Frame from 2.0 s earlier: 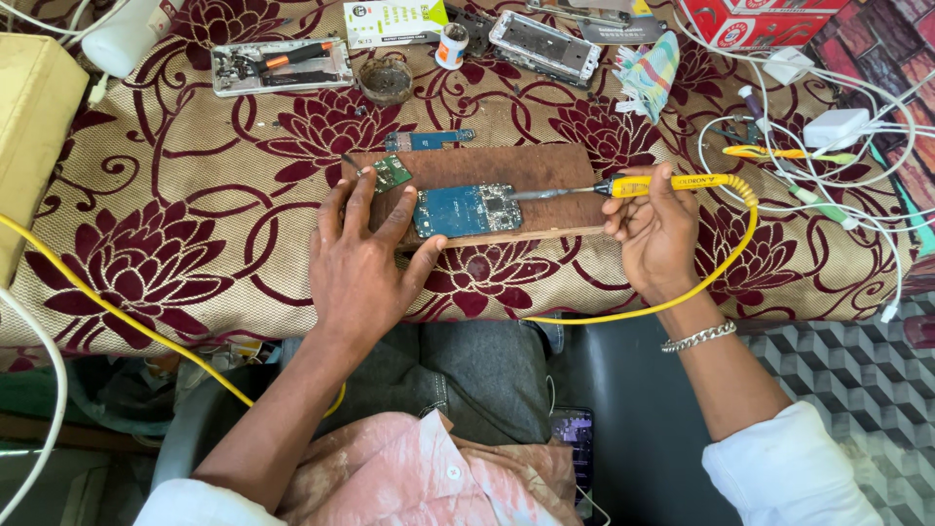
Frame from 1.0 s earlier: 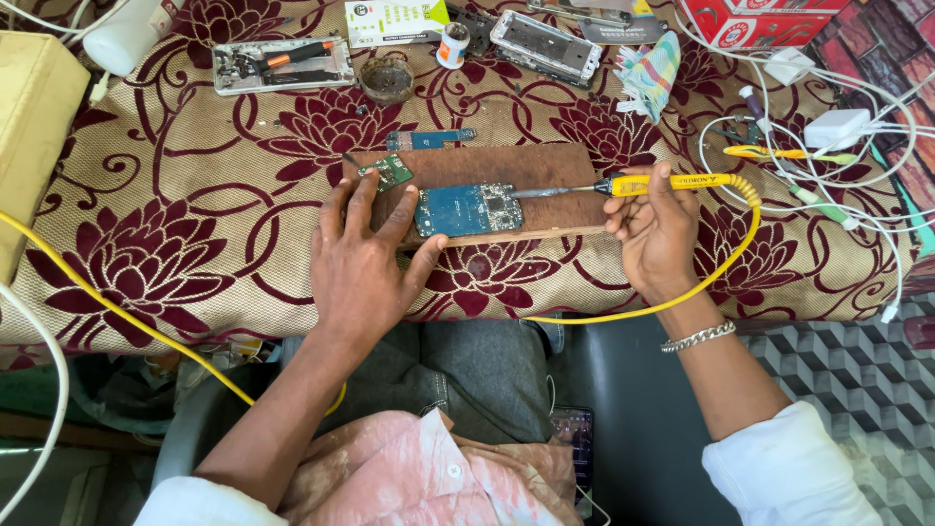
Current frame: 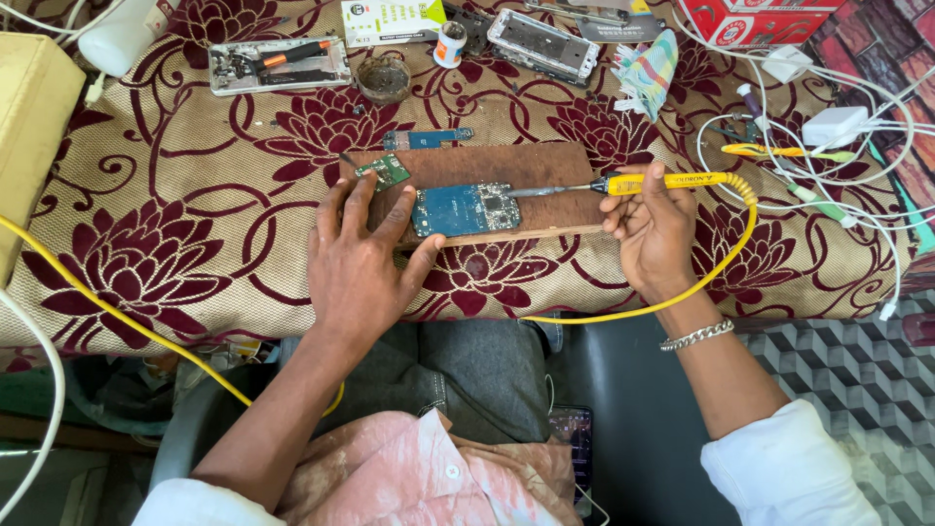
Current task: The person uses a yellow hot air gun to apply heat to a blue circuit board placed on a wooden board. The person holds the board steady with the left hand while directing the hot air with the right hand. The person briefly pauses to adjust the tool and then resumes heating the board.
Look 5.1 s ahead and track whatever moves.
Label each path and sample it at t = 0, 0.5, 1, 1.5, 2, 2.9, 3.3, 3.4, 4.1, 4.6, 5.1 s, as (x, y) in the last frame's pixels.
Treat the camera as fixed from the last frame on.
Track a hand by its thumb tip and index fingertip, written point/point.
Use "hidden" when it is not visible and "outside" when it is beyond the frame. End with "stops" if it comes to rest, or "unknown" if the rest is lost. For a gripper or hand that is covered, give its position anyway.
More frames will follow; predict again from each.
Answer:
right hand: (664, 166)/(624, 174) (666, 165)/(625, 173) (659, 167)/(619, 174) (654, 167)/(617, 175) (653, 168)/(618, 175) (666, 165)/(625, 172) (655, 169)/(618, 174) (654, 170)/(617, 174) (645, 170)/(613, 174) stops

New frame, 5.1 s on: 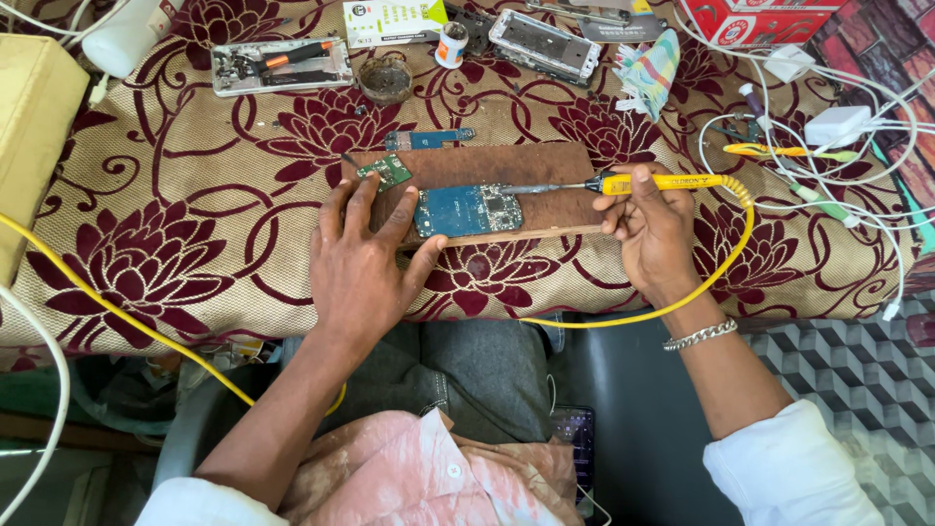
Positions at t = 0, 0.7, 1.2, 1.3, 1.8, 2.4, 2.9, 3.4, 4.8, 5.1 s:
yellow soldering iron: (622, 184) (622, 184) (621, 182) (621, 183) (621, 184) (617, 184) (617, 184) (637, 179) (570, 80) (464, 46)
right hand: (646, 171)/(617, 174) (651, 170)/(618, 173) (650, 170)/(615, 174) (650, 170)/(615, 174) (652, 171)/(617, 174) (649, 171)/(614, 175) (647, 171)/(616, 175) (686, 160)/(637, 171) (576, 67)/(565, 62) (440, 56)/(442, 39)

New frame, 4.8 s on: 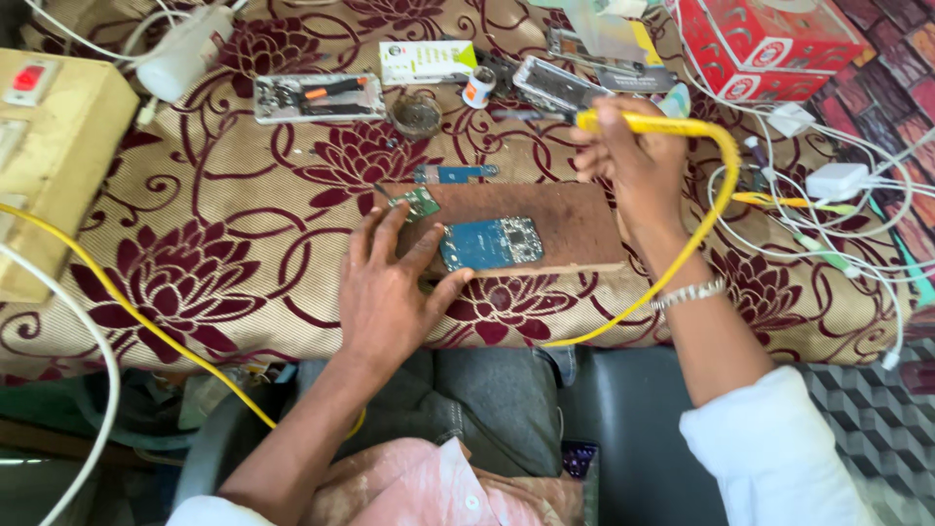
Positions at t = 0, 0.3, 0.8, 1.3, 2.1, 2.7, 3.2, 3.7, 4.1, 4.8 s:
yellow soldering iron: (602, 121) (500, 86) (479, 109) (480, 110) (554, 69) (586, 60) (648, 206) (653, 226) (645, 223) (639, 221)
right hand: (609, 111)/(597, 104) (478, 95)/(479, 79) (461, 116)/(467, 93) (455, 124)/(459, 98) (528, 73)/(529, 74) (599, 54)/(593, 51) (668, 182)/(657, 198) (671, 203)/(666, 202) (664, 206)/(659, 205) (655, 203)/(652, 211)

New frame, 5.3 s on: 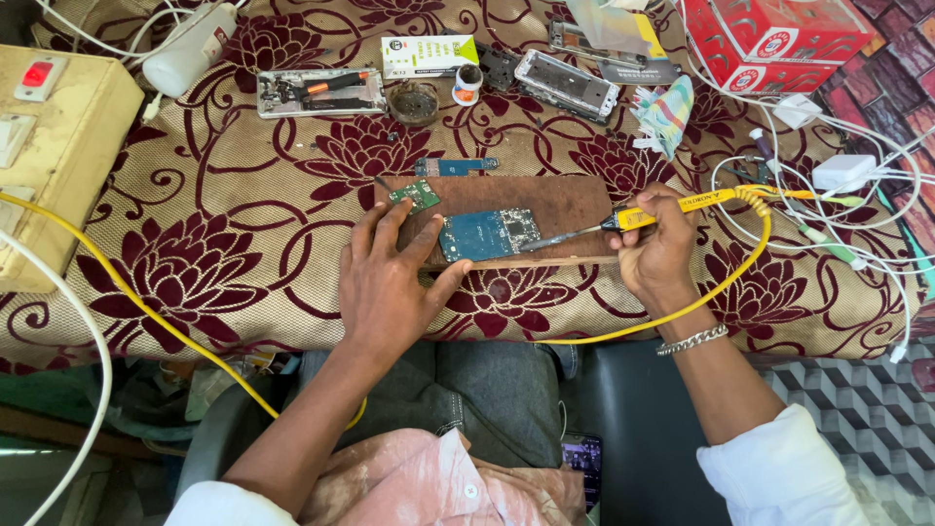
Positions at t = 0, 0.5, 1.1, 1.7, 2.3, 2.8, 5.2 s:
left hand: (466, 271)/(434, 223) (464, 270)/(435, 223) (464, 271)/(434, 223) (462, 271)/(434, 223) (465, 271)/(435, 223) (475, 271)/(444, 221) (542, 472)/(535, 414)
right hand: (648, 200)/(645, 208) (646, 201)/(642, 209) (646, 201)/(640, 206) (644, 200)/(641, 209) (646, 202)/(642, 211) (659, 205)/(652, 203) (889, 356)/(883, 357)

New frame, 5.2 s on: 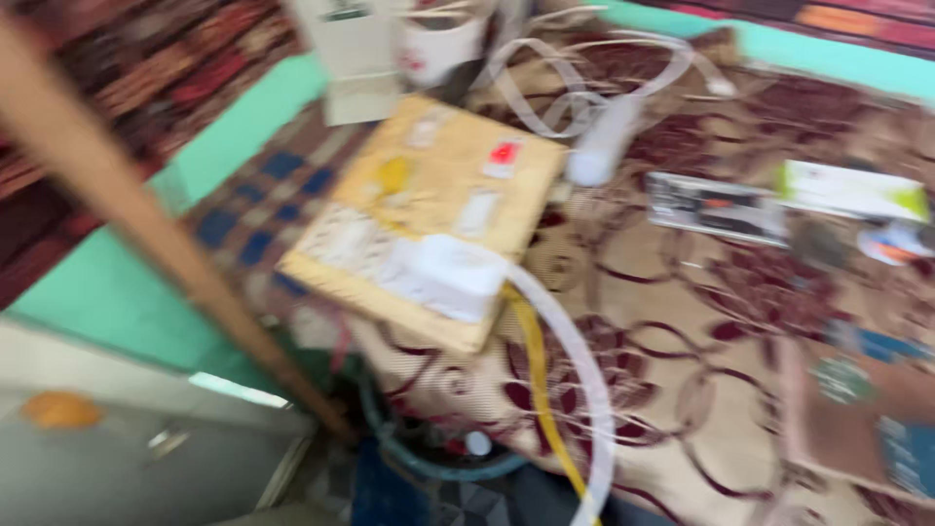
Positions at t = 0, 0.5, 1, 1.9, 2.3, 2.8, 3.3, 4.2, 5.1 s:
yellow soldering iron: hidden (729, 308) (669, 265) (679, 250) (677, 250) (678, 249) (676, 247) (673, 245) (668, 250)
left hand: (564, 524)/(552, 464) (546, 432)/(524, 363) (505, 345)/(473, 286) (507, 316)/(483, 269) stops
right hand: outside (751, 298)/(742, 293) (682, 264)/(664, 253) (717, 235)/(672, 244) (713, 236)/(669, 245) (711, 236)/(671, 245) (710, 233)/(668, 243) (706, 231)/(666, 240) (700, 235)/(660, 244)

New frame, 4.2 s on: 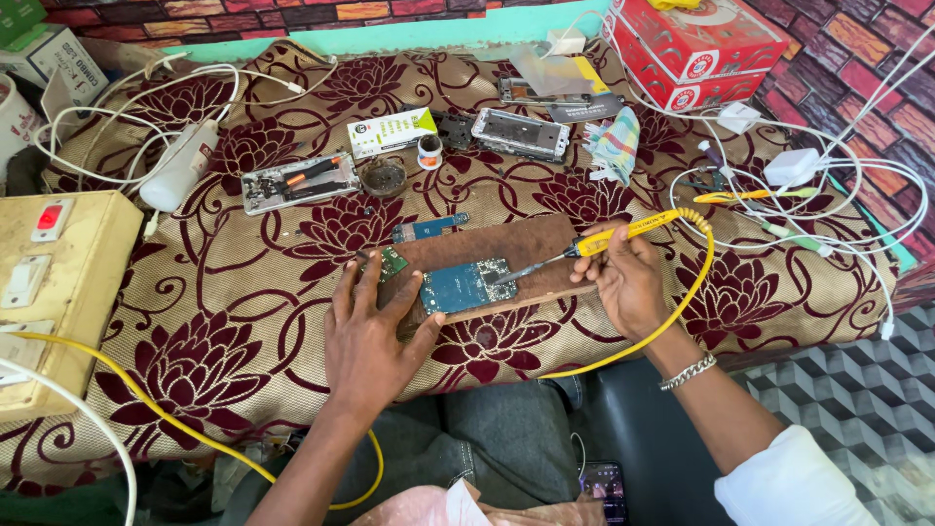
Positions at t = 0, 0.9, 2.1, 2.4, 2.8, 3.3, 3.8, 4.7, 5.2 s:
right hand: (624, 227)/(590, 238) (619, 231)/(584, 243) (614, 231)/(585, 242) (621, 230)/(588, 240) (606, 238)/(586, 241) (607, 249)/(591, 247) (606, 251)/(593, 246) (614, 255)/(591, 253) (615, 251)/(592, 247)

